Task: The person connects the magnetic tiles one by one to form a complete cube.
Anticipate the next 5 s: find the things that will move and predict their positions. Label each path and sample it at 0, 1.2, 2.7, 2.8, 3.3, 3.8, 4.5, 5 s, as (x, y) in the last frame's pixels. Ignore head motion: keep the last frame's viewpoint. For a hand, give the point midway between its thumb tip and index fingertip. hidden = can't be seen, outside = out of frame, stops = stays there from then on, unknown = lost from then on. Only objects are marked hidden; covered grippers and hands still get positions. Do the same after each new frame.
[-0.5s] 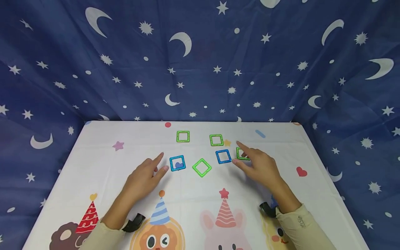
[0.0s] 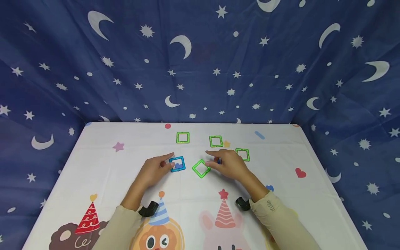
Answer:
blue square magnetic tile: (177, 164) (179, 168) (186, 169) stops
green square magnetic tile: (201, 169) (202, 174) (200, 159) (199, 157) (197, 158) (194, 160) stops
left hand: (173, 158) (177, 166) (182, 170) stops
right hand: (205, 158) (204, 169) (202, 159) (202, 158) (198, 159) (195, 160) stops

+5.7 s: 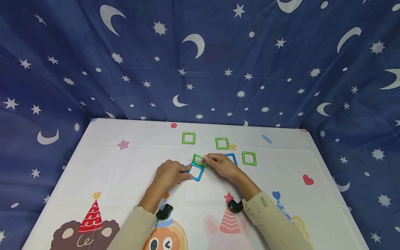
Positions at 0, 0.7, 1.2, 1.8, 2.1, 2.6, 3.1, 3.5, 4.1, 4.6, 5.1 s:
blue square magnetic tile: (231, 159) (231, 159) (231, 159) (231, 159) (231, 159) (231, 159) (231, 159) (231, 159) (228, 160) (224, 161) (221, 158)
left hand: (191, 171) (191, 171) (191, 174) (192, 173) (192, 167) (194, 162) (195, 165) stops
right hand: (202, 161) (201, 161) (202, 162) (202, 160) (202, 161) (202, 161) (207, 157) (230, 152) (232, 159) (228, 160) (224, 157)

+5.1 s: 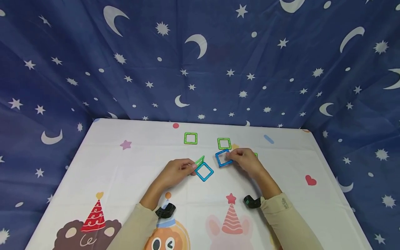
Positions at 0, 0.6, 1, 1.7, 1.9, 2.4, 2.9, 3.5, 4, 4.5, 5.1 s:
green square magnetic tile: (199, 162) (199, 162) (199, 163) (200, 163) (199, 162) (197, 163) (197, 164) (197, 166) (197, 166) (195, 170) (194, 172)
blue square magnetic tile: (224, 158) (212, 161) (209, 163) (208, 162) (208, 160) (206, 160) (205, 159) (205, 161) (205, 161) (202, 161) (200, 163)
right hand: (226, 158) (214, 161) (209, 162) (210, 163) (210, 161) (209, 159) (207, 158) (208, 161) (208, 159) (206, 159) (204, 160)

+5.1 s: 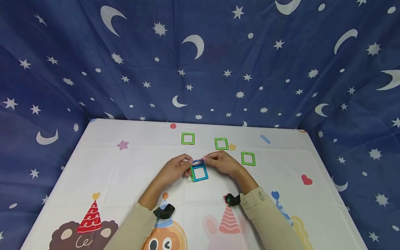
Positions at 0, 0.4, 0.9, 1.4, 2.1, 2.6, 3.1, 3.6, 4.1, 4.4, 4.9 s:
green square magnetic tile: (191, 172) (192, 173) (193, 173) (194, 172) (193, 172) (194, 172) (194, 172) (194, 172) (197, 175) (199, 175) (201, 175)
green square magnetic tile: (248, 159) (248, 159) (249, 159) (236, 158) (208, 160) (206, 162) (206, 162) (206, 162) (203, 160) stops
right hand: (201, 160) (228, 149) (249, 154) (240, 156) (210, 163) (206, 166) (208, 166) (207, 164) (204, 163) (205, 160) (204, 158)

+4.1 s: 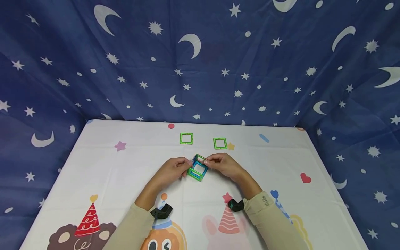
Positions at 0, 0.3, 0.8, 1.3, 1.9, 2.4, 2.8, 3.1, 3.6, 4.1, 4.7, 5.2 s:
green square magnetic tile: (220, 144) (220, 144) (220, 144) (220, 144) (220, 143) (222, 144) (222, 144) (221, 145) (215, 157) (212, 167) (210, 168) (208, 167)
right hand: (203, 163) (204, 160) (203, 158) (208, 153) (221, 140) (223, 143) (224, 146) (224, 141) (218, 156) (214, 170) (208, 173) (207, 172)

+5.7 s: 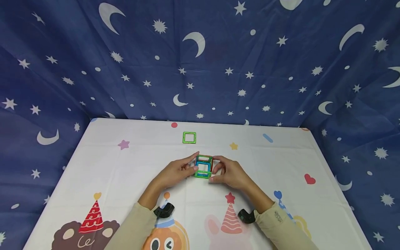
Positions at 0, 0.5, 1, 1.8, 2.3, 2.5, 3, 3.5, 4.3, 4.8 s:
green square magnetic tile: (189, 138) (189, 138) (189, 138) (189, 138) (189, 138) (189, 138) (189, 138) (200, 136) (207, 155) (203, 162)
right hand: (210, 168) (208, 171) (207, 172) (207, 172) (207, 148) (200, 136) (192, 135) (205, 136) (210, 153) (203, 158)

